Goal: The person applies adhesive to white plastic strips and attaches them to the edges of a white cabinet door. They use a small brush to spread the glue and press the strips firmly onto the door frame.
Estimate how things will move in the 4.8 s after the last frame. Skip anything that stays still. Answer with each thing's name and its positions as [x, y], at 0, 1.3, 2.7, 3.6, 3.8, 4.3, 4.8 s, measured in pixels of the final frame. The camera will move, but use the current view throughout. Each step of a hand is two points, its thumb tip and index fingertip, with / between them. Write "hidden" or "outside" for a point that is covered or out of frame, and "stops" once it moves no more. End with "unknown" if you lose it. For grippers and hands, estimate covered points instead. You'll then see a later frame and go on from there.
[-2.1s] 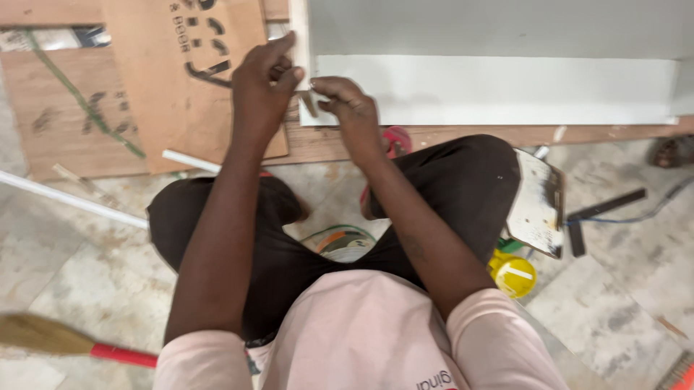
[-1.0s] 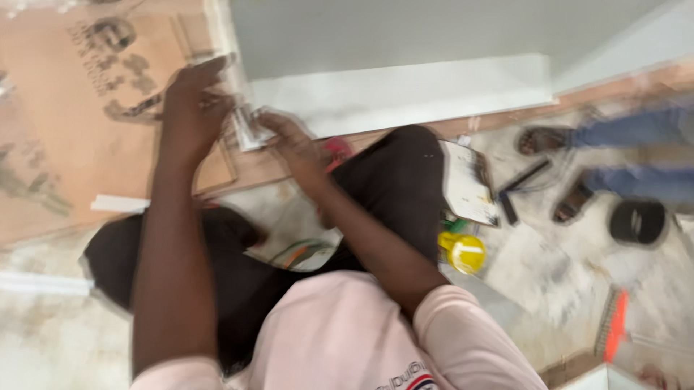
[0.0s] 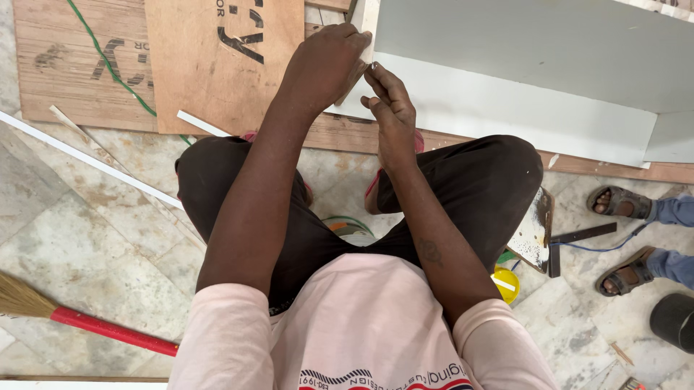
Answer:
left hand: [362, 63]/[364, 37] [360, 58]/[364, 36] [357, 58]/[365, 36] [390, 35]/[388, 20] [410, 37]/[400, 39] [379, 26]/outside [392, 59]/outside
right hand: [374, 102]/[376, 66] [366, 104]/[371, 64] [373, 37]/[375, 31] [412, 35]/[410, 48] [414, 14]/[401, 38] [419, 2]/outside [446, 4]/outside

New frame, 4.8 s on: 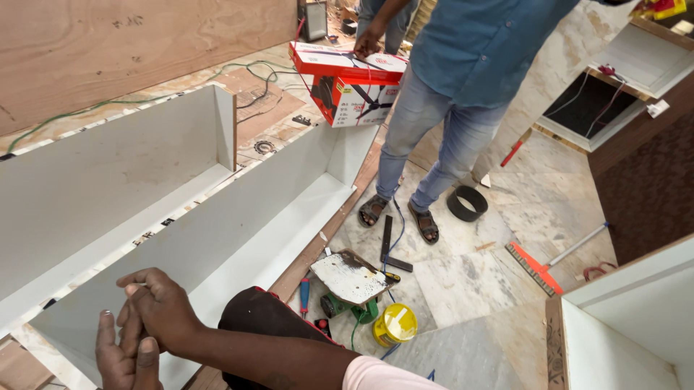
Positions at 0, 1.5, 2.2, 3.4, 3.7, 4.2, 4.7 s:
left hand: [147, 338]/[102, 316] [133, 328]/[129, 335] [133, 327]/[129, 334] [83, 345]/[103, 347] [56, 357]/[85, 373] [63, 352]/[74, 352] [115, 322]/[89, 322]
right hand: [132, 288]/[123, 287] [136, 303]/[150, 303] [136, 301]/[151, 303] [154, 304]/[162, 306] [153, 311]/[167, 314] [178, 295]/[160, 298] [124, 305]/[85, 301]

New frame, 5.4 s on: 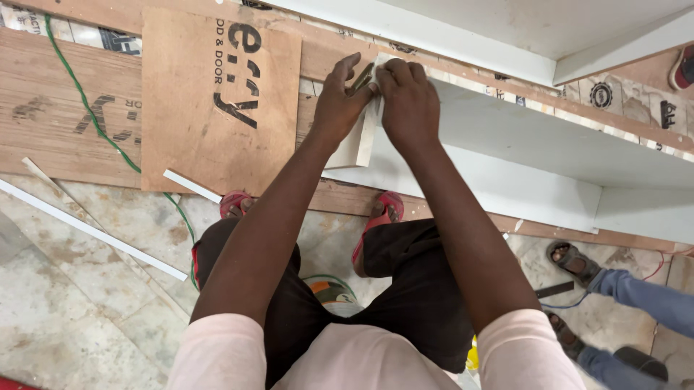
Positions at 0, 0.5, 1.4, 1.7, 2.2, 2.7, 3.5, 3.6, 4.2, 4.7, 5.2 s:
left hand: [375, 86]/[356, 53] [375, 88]/[370, 53] [374, 88]/[368, 58] [374, 90]/[369, 58] [375, 69]/[370, 56] [381, 68]/[379, 57] [381, 68]/[369, 47] [388, 80]/[369, 46] [388, 102]/[372, 55] [386, 105]/[373, 59] [387, 118]/[371, 80]
right hand: [384, 89]/[380, 70] [404, 86]/[380, 64] [375, 69]/[378, 60] [374, 67]/[378, 66] [411, 90]/[400, 81] [398, 89]/[385, 74] [399, 127]/[394, 116] [402, 146]/[396, 135] [353, 203]/[376, 170] [348, 195]/[373, 167] [393, 171]/[386, 170]

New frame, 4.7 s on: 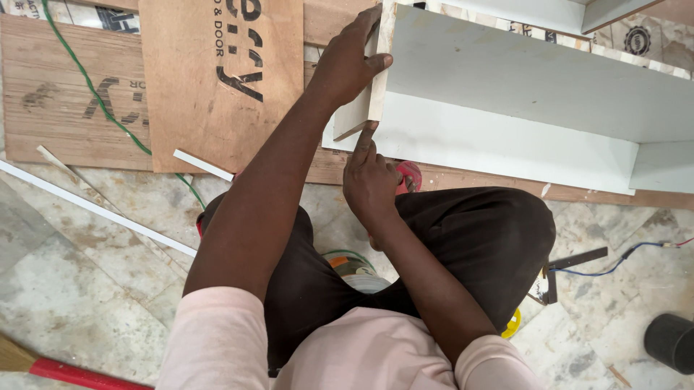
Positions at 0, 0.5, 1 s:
left hand: [390, 58]/[375, 6] [391, 71]/[373, 32] [387, 74]/[366, 66]
right hand: [353, 158]/[377, 125] [398, 127]/[391, 128] [382, 117]/[384, 108]

